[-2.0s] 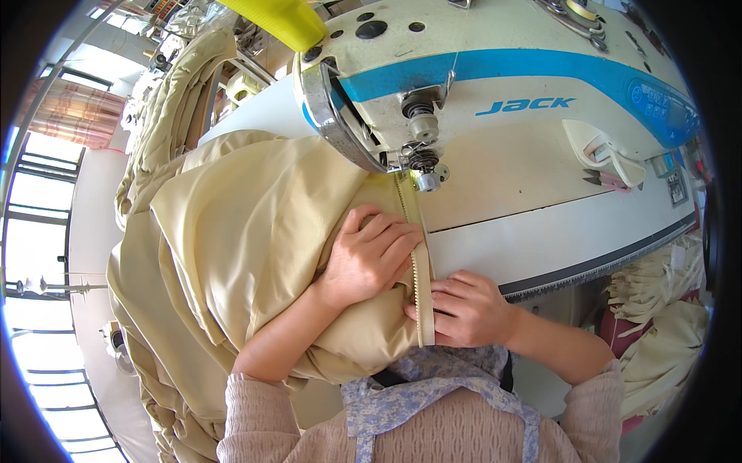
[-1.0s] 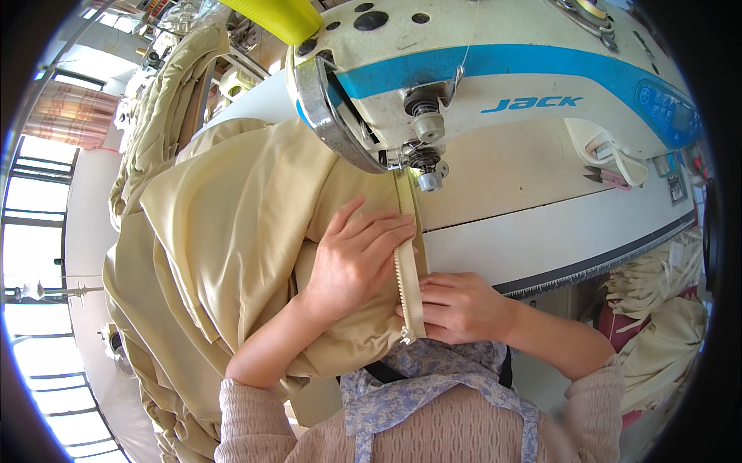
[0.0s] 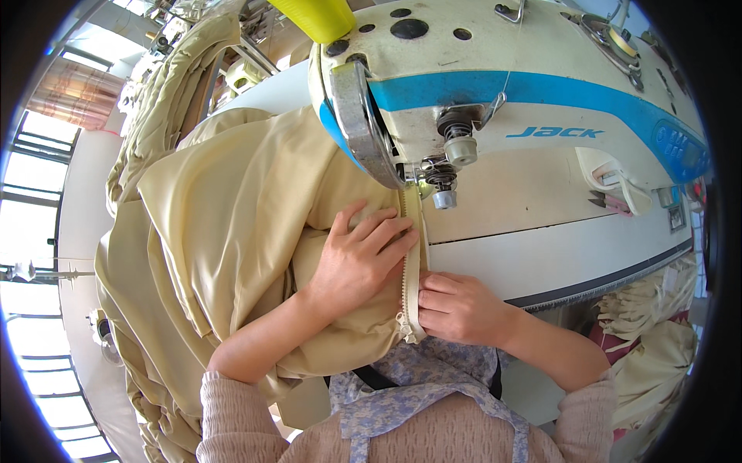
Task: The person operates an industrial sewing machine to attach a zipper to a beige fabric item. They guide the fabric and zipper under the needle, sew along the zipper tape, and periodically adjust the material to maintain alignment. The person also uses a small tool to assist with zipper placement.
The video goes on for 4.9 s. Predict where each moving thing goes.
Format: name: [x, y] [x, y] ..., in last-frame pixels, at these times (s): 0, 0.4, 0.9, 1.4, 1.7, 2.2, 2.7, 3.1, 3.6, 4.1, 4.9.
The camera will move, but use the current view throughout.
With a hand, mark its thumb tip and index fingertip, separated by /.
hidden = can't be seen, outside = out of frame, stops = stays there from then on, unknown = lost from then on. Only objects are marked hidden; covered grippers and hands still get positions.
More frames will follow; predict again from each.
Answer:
beige padded jacket with white lining: [255, 231] [258, 231] [252, 229] [243, 270] [236, 279] [207, 298] [233, 224] [230, 226] [224, 231] [237, 235] [249, 238]
beige zipper: [412, 266] [418, 262] [418, 258] [379, 272] [329, 332] [405, 323] [408, 301] [399, 301] [399, 301] [454, 298] [393, 281]
left hand: [397, 253]/[408, 233] [398, 256]/[413, 235] [404, 234]/[415, 207] [263, 353]/[286, 351] [272, 392]/[285, 378] [54, 349]/[57, 330] [337, 268]/[338, 232] [357, 279]/[366, 258] [337, 249]/[352, 225] [364, 277]/[375, 234] [390, 257]/[399, 242]
right hand: [422, 317]/[411, 311] [421, 318]/[413, 310] [418, 278]/[411, 271] [361, 323]/[324, 317] [307, 353]/[265, 351] [391, 377]/[378, 367] [388, 363]/[378, 353] [408, 351]/[393, 331] [382, 343]/[355, 334] [429, 347]/[409, 340] [418, 311]/[408, 300]

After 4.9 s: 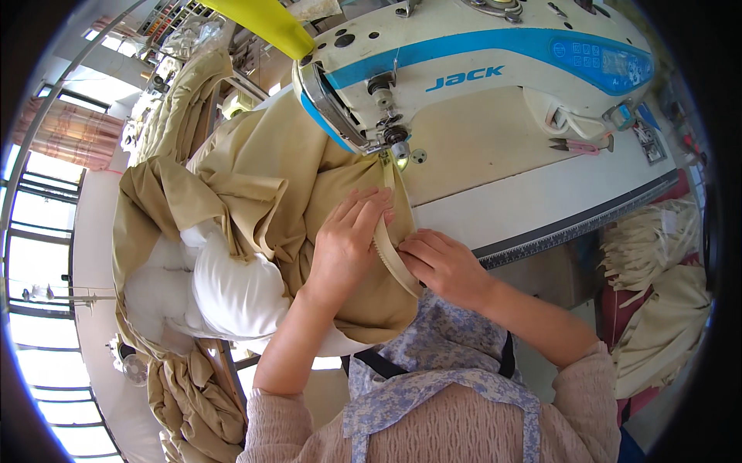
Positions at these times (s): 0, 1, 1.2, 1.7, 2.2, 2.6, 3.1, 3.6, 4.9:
beige padded jacket with white lining: [261, 220] [268, 222] [265, 216] [259, 208] [265, 211] [261, 207] [246, 212] [235, 215] [250, 207]
beige zipper: [386, 245] [399, 248] [405, 244] [394, 233] [416, 230] [422, 224] [420, 216] [419, 214] [419, 205]
left hand: [380, 223]/[384, 207] [400, 228]/[395, 223] [405, 229]/[399, 225] [395, 206]/[394, 194] [388, 235]/[398, 213] [390, 228]/[400, 209] [350, 196]/[341, 160] [332, 167]/[322, 141] [393, 191]/[388, 187]
right hand: [415, 274]/[404, 264] [422, 297]/[411, 286] [423, 298]/[416, 289] [411, 269]/[406, 262] [409, 287]/[404, 280] [408, 281]/[411, 275] [412, 274]/[412, 269] [416, 273]/[407, 267] [412, 207]/[410, 192]

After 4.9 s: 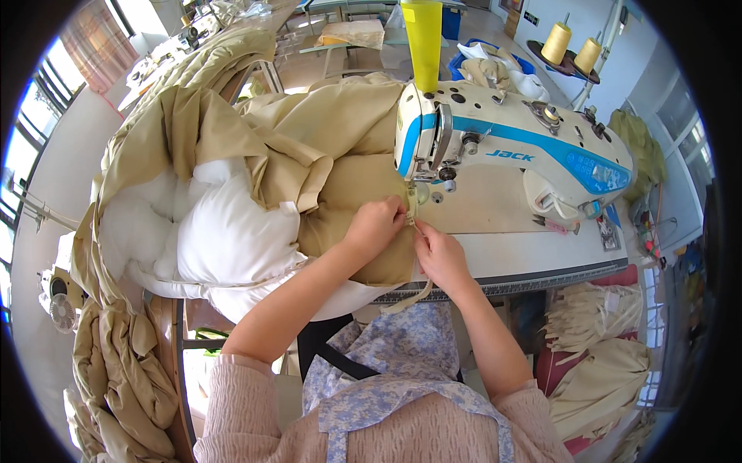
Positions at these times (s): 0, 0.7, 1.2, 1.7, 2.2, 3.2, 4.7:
beige padded jacket with white lining: [267, 185] [268, 184] [271, 186] [267, 185] [265, 188] [299, 189] [277, 171]
beige zipper: [415, 237] [411, 232] [411, 232] [407, 233] [406, 235] [398, 256] [409, 248]
left hand: [400, 218]/[397, 214] [396, 208]/[391, 205] [392, 184]/[390, 174] [394, 220]/[388, 218] [389, 179]/[388, 173] [388, 248]/[403, 239] [403, 225]/[406, 213]
right hand: [415, 235]/[413, 223] [413, 247]/[414, 228] [414, 246]/[413, 226] [411, 246]/[410, 229] [408, 254]/[411, 227] [407, 298]/[403, 291] [414, 258]/[416, 253]

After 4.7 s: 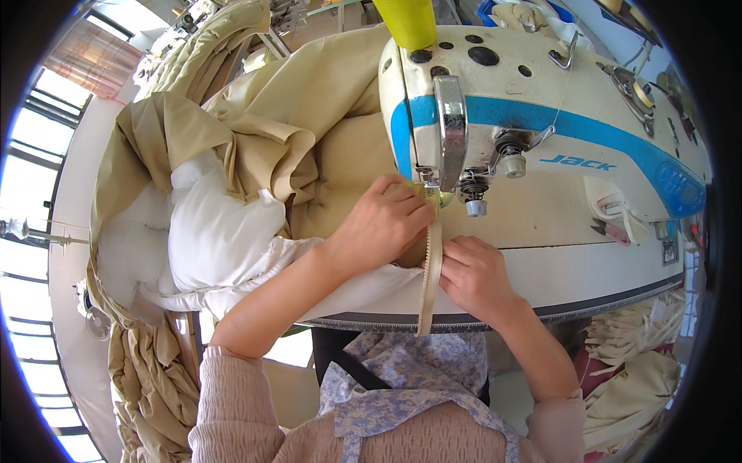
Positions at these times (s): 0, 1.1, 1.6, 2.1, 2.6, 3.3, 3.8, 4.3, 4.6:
beige padded jacket with white lining: [255, 179] [256, 251] [264, 241] [284, 238] [267, 230] [273, 250] [277, 249] [284, 251] [284, 242]
beige zipper: [434, 255] [446, 270] [446, 270] [446, 270] [446, 270] [441, 282] [424, 302] [394, 281] [425, 284]
left hand: [423, 232]/[427, 217] [236, 221]/[242, 203] [143, 354]/[156, 335] [222, 154]/[217, 148] [289, 252]/[307, 237] [406, 299]/[431, 278] [414, 292]/[437, 268] [398, 265]/[419, 244] [406, 282]/[429, 271]
right hand: [436, 272]/[439, 269] [356, 382]/[362, 373] [368, 391]/[361, 379] [368, 383]/[362, 374] [369, 378]/[368, 366] [439, 329]/[435, 325] [414, 392]/[409, 385] [420, 326]/[413, 314] [426, 333]/[427, 330]

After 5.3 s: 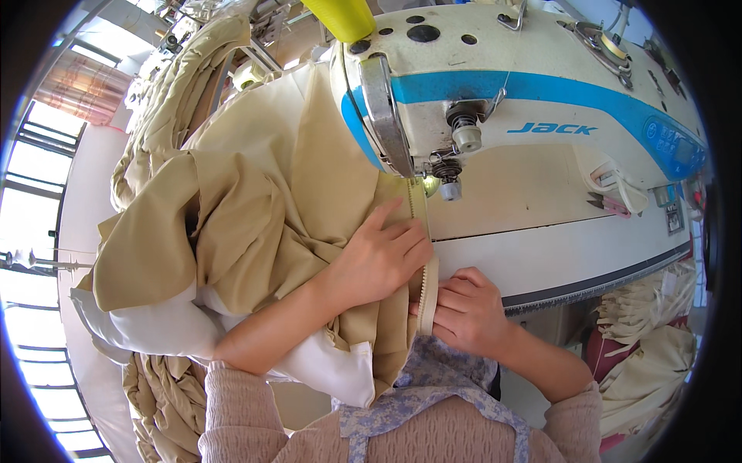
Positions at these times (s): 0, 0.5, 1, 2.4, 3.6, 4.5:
beige padded jacket with white lining: [261, 231] [263, 224] [270, 225] [256, 253] [278, 260] [278, 234]
beige zipper: [428, 264] [422, 264] [425, 266] [442, 277] [390, 308] [435, 294]
left hand: [403, 261]/[421, 244] [398, 275]/[417, 255] [406, 269]/[415, 253] [387, 424]/[380, 402] [389, 284]/[397, 258] [414, 298]/[423, 283]
right hand: [430, 315]/[428, 311] [426, 329]/[420, 320] [425, 327]/[421, 318] [399, 373]/[381, 360] [444, 322]/[426, 307] [435, 333]/[420, 319]

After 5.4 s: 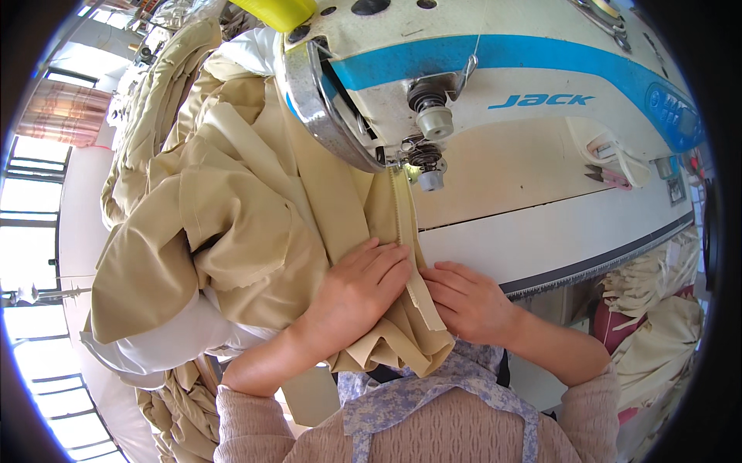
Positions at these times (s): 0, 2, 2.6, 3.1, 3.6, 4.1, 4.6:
beige padded jacket with white lining: [261, 220] [236, 185] [247, 255] [249, 243] [251, 245] [249, 240] [248, 247]
beige zipper: [412, 257] [410, 214] [414, 220] [420, 216] [416, 212] [413, 218] [403, 211]
left hand: [394, 284]/[403, 263] [388, 216]/[394, 198] [433, 351]/[421, 331] [392, 301]/[405, 271] [401, 249]/[419, 223] [408, 248]/[417, 222] [388, 240]/[398, 219]
right hand: [436, 313]/[419, 294] [432, 261]/[424, 254] [415, 351]/[392, 317] [443, 335]/[434, 329] [444, 335]/[448, 330] [455, 270]/[444, 252] [430, 278]/[427, 254]

